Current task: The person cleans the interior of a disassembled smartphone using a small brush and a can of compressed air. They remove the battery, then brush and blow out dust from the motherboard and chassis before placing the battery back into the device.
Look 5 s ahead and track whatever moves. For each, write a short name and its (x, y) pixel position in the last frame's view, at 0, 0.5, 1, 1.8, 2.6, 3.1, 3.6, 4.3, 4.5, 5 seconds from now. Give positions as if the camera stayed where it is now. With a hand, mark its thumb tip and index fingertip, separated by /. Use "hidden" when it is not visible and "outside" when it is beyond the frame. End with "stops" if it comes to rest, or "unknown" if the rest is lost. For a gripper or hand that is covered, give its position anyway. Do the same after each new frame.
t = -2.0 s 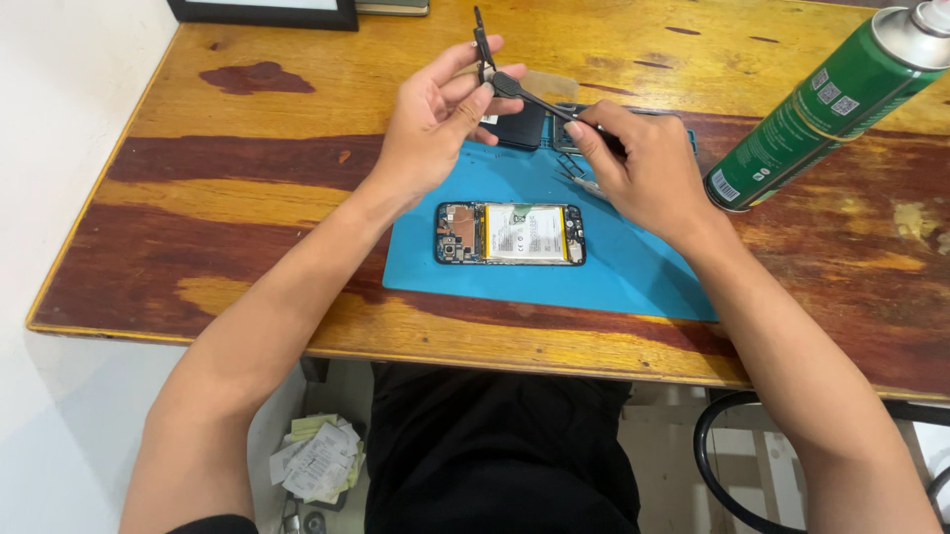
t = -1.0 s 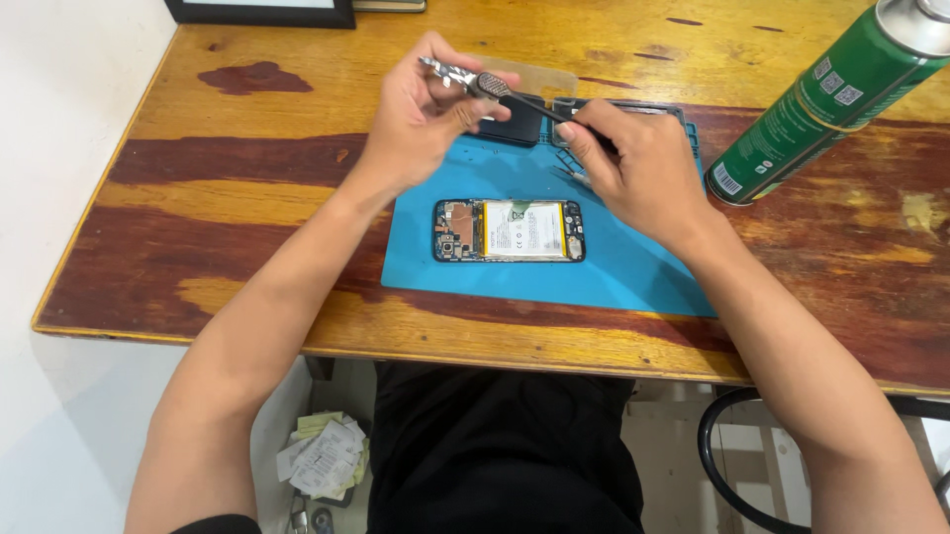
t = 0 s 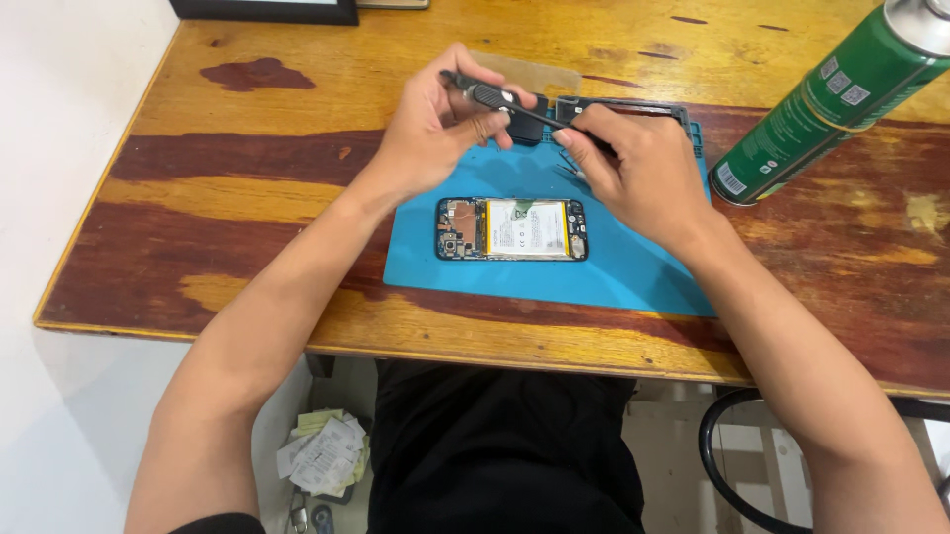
small black brush: (540, 119) (548, 113) (539, 123) (553, 103) (558, 99) (559, 100) (566, 107) (563, 160) (543, 214) (506, 199)
small phone speaker module: (469, 86) (464, 77) (481, 102) (474, 58) (495, 66) (500, 78) (496, 150) (475, 178) stops
left hand: (502, 116)/(489, 90) (498, 107)/(486, 79) (514, 126)/(501, 105) (491, 100)/(499, 67) (505, 101)/(520, 89) (518, 109)/(532, 87) (522, 175)/(490, 167) (471, 193)/(444, 190) (473, 191)/(455, 171) (481, 196)/(457, 171)
right hand: (560, 135)/(573, 133) (567, 132)/(582, 133) (558, 137)/(569, 134) (568, 122)/(589, 127) (573, 117)/(594, 125) (575, 118)/(595, 127) (579, 115)/(604, 135) (561, 163)/(617, 160) (548, 218)/(601, 210) (521, 219)/(525, 191)

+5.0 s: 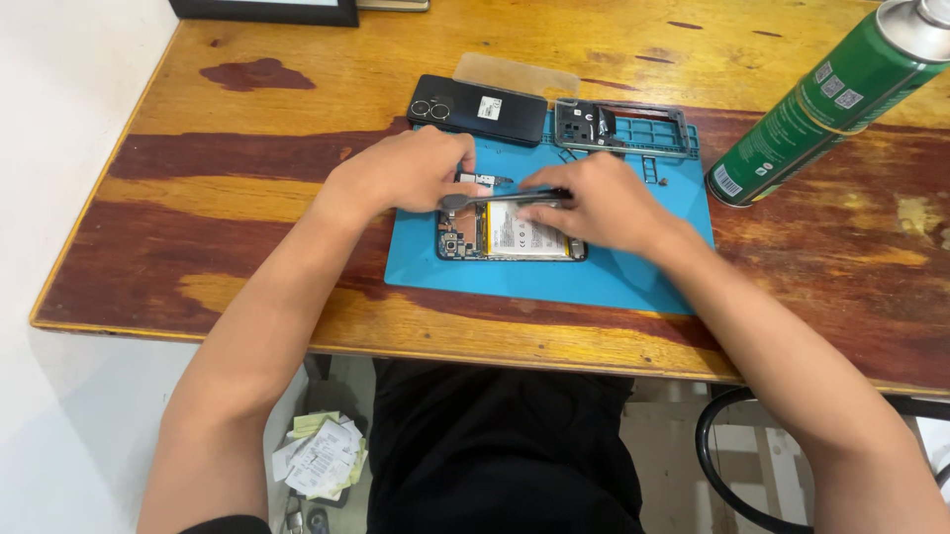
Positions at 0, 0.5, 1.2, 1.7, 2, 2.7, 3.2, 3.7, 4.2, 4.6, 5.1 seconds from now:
small black brush: (509, 199) (508, 186) (613, 90) (600, 129) (574, 120) (521, 239) (523, 227) (515, 240) (511, 219) (513, 217) (519, 213)
white phone battery with yellow edges: (528, 230) (525, 217) (618, 135) (609, 167) (601, 162) stops
left hand: (484, 196)/(460, 171) (473, 196)/(466, 164) (499, 226)/(481, 197) (518, 256)/(513, 244) (519, 245)/(512, 234) (515, 236)/(513, 233) (508, 225)/(496, 228) (487, 246)/(493, 236) (494, 225)/(500, 221) (482, 209)/(494, 219) (482, 208)/(502, 213)
right hand: (524, 219)/(527, 192) (541, 194)/(529, 176) (652, 112)/(654, 88) (628, 151)/(628, 131) (574, 146)/(594, 154) (543, 244)/(549, 236) (549, 237)/(550, 228) (539, 260)/(541, 237) (537, 239)/(538, 221) (539, 234)/(531, 215) (542, 229)/(538, 214)

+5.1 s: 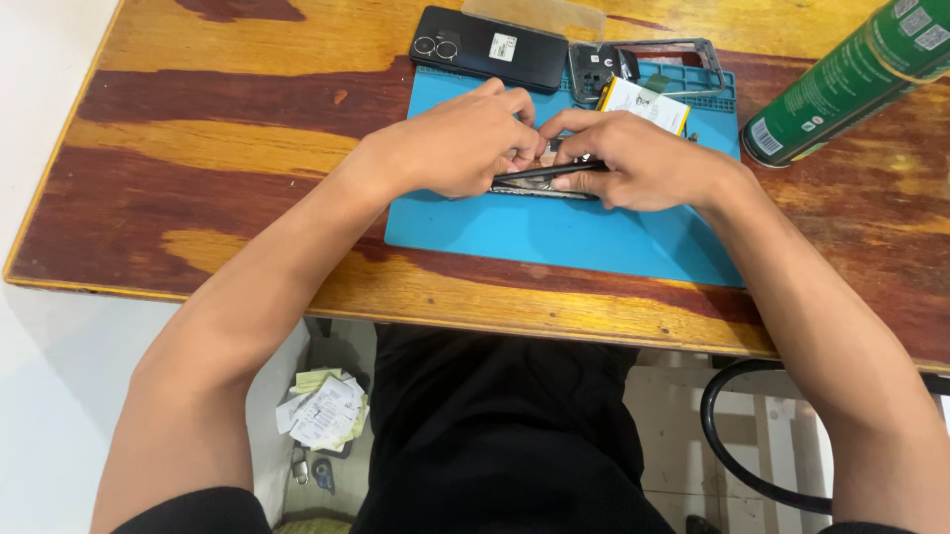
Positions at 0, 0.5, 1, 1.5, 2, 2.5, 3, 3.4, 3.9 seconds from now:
small black brush: (534, 172) (539, 169) (532, 171) (531, 173) (524, 171) (517, 184) (519, 176) (513, 171) (511, 169)
left hand: (493, 165)/(515, 171) (515, 166)/(513, 159) (503, 166)/(508, 162) (511, 170)/(513, 159) (503, 157)/(509, 134) (468, 188)/(515, 127) (479, 202)/(522, 156) (477, 201)/(519, 158) (476, 190)/(523, 156)

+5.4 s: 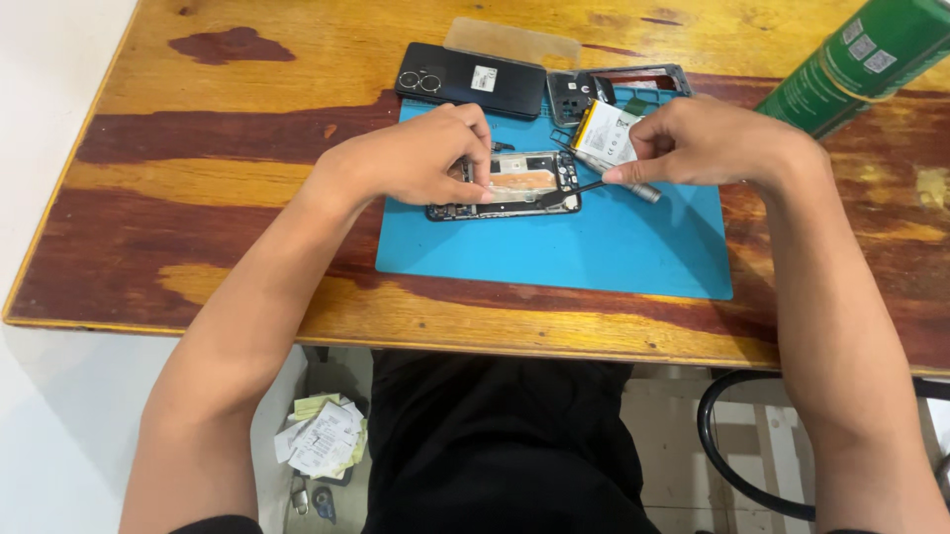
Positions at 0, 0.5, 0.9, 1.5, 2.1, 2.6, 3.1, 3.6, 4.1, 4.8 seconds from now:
small black brush: (600, 184) (582, 187) (580, 187) (569, 204) (610, 209) (608, 210) (581, 219) (573, 223) (562, 232) (596, 213)
open smartphone chassis: (502, 187) (500, 188) (503, 186) (502, 206) (509, 236) stops
left hand: (483, 202)/(477, 193) (486, 200)/(475, 189) (485, 204)/(506, 166) (480, 219)/(496, 168) (500, 251)/(489, 198) (501, 250)/(494, 194) stops
right hand: (609, 183)/(664, 183) (593, 191)/(643, 190) (588, 191)/(633, 192) (587, 205)/(633, 202) (620, 212)/(681, 193) (619, 212)/(678, 197) (589, 223)/(652, 206) (591, 225)/(650, 211) (570, 235)/(632, 220) (606, 220)/(663, 204)

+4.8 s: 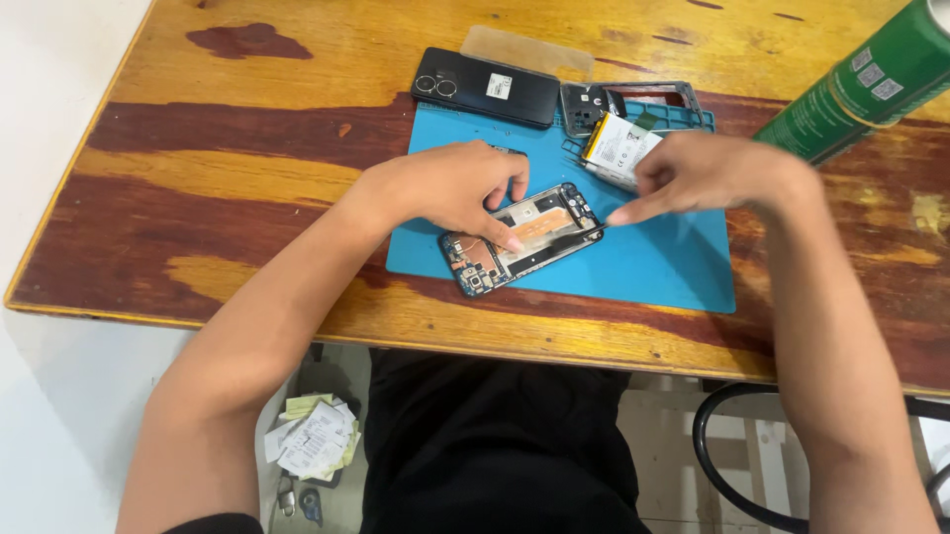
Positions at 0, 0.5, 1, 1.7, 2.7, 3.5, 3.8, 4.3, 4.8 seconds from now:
small black brush: (604, 223) (590, 233) (576, 237) (595, 232) (635, 212) (629, 183) (632, 192) (628, 181) (629, 189)
left hand: (512, 255)/(510, 197) (509, 257)/(508, 200) (516, 246)/(536, 181) (560, 227)/(576, 212) (570, 222)/(569, 209) (562, 218)/(565, 219) (550, 227)/(562, 222) (552, 238)/(569, 227) (557, 238)/(571, 225)
right hand: (614, 230)/(671, 216) (597, 238)/(655, 224) (590, 241)/(648, 227) (606, 235)/(666, 221) (645, 214)/(709, 202) (637, 182)/(692, 194) (638, 200)/(697, 199) (637, 183)/(690, 184) (635, 199)/(696, 196)

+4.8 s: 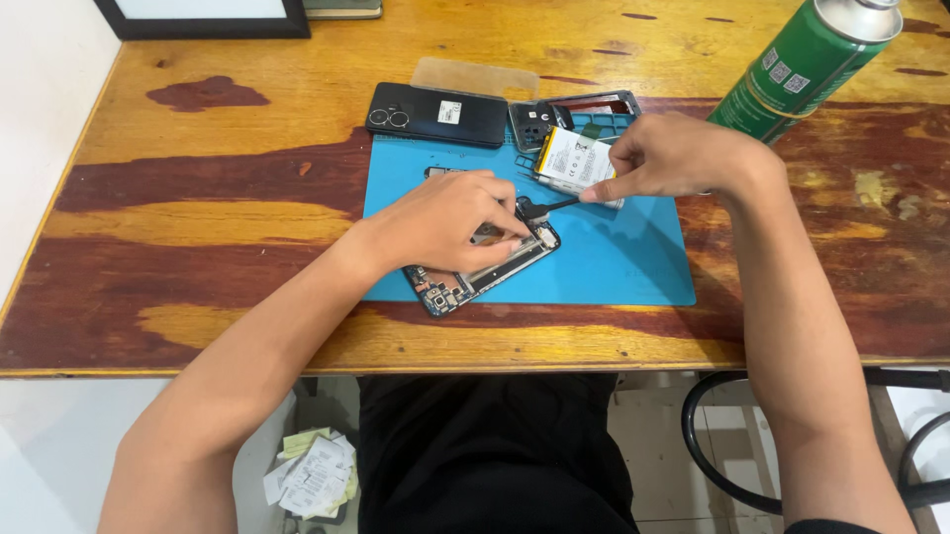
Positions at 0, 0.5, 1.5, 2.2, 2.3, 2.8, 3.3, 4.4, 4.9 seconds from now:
small black brush: (582, 197) (590, 207) (568, 192) (573, 203) (568, 190) (571, 201) (570, 209) (580, 220) (525, 232)
open smartphone chassis: (481, 260) (482, 257) (467, 243) stops
left hand: (513, 251)/(527, 238) (510, 288)/(516, 242) (477, 277)/(507, 256) (499, 267)/(504, 255) (502, 267)/(504, 256) (502, 270)/(506, 230) (505, 272)/(525, 223) (501, 272)/(515, 225) (500, 276)/(526, 208)
right hand: (588, 207)/(646, 199) (600, 211)/(655, 192) (581, 193)/(627, 180) (586, 208)/(635, 197) (575, 195)/(627, 185) (580, 208)/(636, 198) (582, 216)/(639, 199) (591, 226)/(650, 203) (530, 236)/(590, 215)

